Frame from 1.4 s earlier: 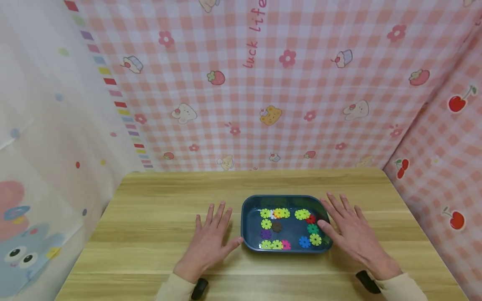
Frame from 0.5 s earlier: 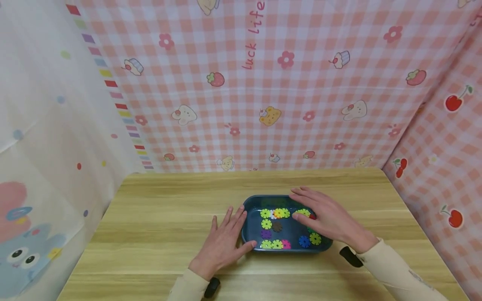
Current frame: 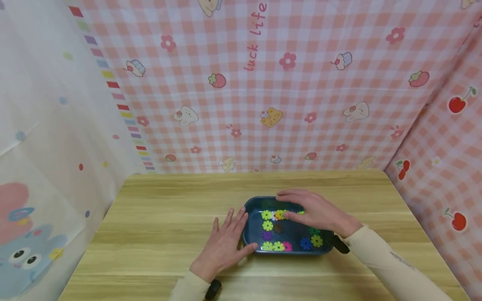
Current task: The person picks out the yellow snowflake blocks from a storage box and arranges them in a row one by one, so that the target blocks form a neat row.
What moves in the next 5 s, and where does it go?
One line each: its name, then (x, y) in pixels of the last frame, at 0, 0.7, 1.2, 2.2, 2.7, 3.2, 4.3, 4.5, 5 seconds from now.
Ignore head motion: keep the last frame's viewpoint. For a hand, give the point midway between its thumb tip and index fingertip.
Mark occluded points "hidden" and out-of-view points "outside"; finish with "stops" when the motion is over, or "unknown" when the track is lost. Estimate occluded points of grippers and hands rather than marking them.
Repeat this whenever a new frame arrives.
yellow snowflake block: (267, 215) (267, 215) (267, 215) (270, 220) (271, 222) (273, 217) (276, 244) (275, 253) (270, 268)
right hand: (276, 205) (266, 210) (263, 213) (266, 218) (266, 221) (269, 215) (273, 242) (271, 251) (267, 264)

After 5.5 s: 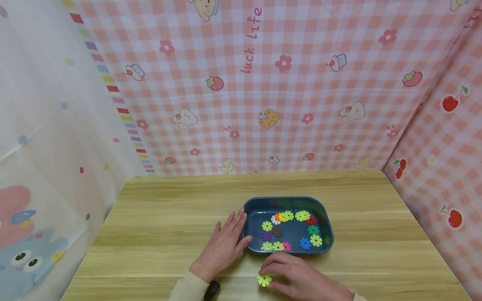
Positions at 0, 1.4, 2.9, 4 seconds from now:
yellow snowflake block: (264, 279) (260, 289) stops
right hand: (261, 276) (256, 284) (268, 232) (265, 215)

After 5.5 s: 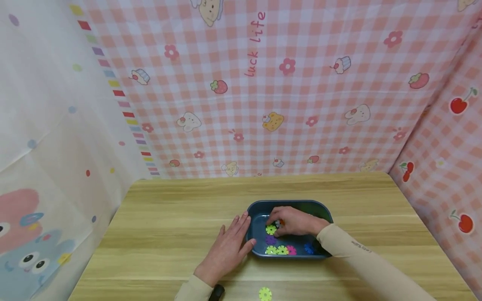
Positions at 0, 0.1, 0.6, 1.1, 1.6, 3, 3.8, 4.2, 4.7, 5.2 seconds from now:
yellow snowflake block: (270, 229) (271, 229) (272, 230) (274, 224) (277, 224) (282, 255) (283, 275) (284, 280) (283, 285) (282, 288)
right hand: (267, 227) (267, 227) (268, 228) (270, 223) (273, 222) (278, 251) (277, 270) (279, 277) (278, 281) (277, 284)

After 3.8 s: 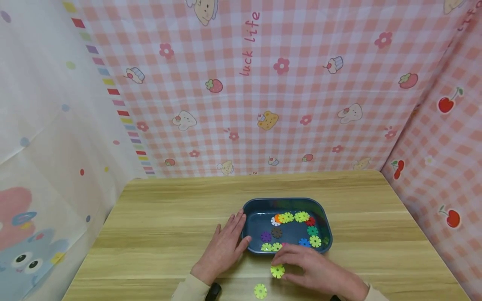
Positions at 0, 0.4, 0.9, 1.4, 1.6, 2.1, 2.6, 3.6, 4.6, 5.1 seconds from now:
yellow snowflake block: (277, 271) (278, 276) (278, 281) (277, 284) (276, 286) stops
right hand: (272, 267) (273, 273) (273, 277) (272, 280) (271, 282) (269, 282) (270, 283) (270, 280) (273, 237) (271, 238)

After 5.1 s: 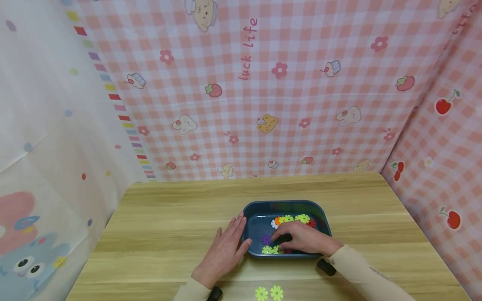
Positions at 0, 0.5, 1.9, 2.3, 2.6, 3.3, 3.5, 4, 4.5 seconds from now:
yellow snowflake block: (277, 250) (278, 250) (282, 245) (282, 242) (284, 238) (285, 238) (286, 241) (289, 253) (292, 272)
right hand: (271, 241) (272, 241) (277, 243) (276, 239) (278, 236) (279, 236) (280, 238) (282, 250) (285, 269)

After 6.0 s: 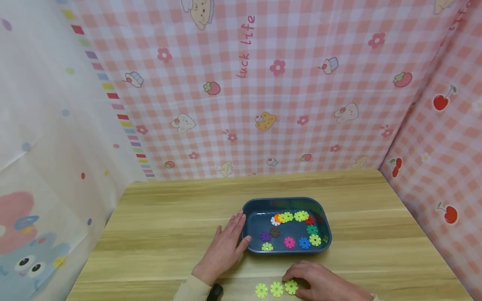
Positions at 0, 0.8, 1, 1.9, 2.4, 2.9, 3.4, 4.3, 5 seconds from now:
yellow snowflake block: (267, 247) (267, 247) (267, 247) (267, 247) (266, 247) (268, 241) (269, 242) (269, 236) (270, 231)
right hand: (282, 281) (279, 272) (279, 256) (263, 230) (259, 238) (262, 231) (265, 239) (266, 232) (266, 223)

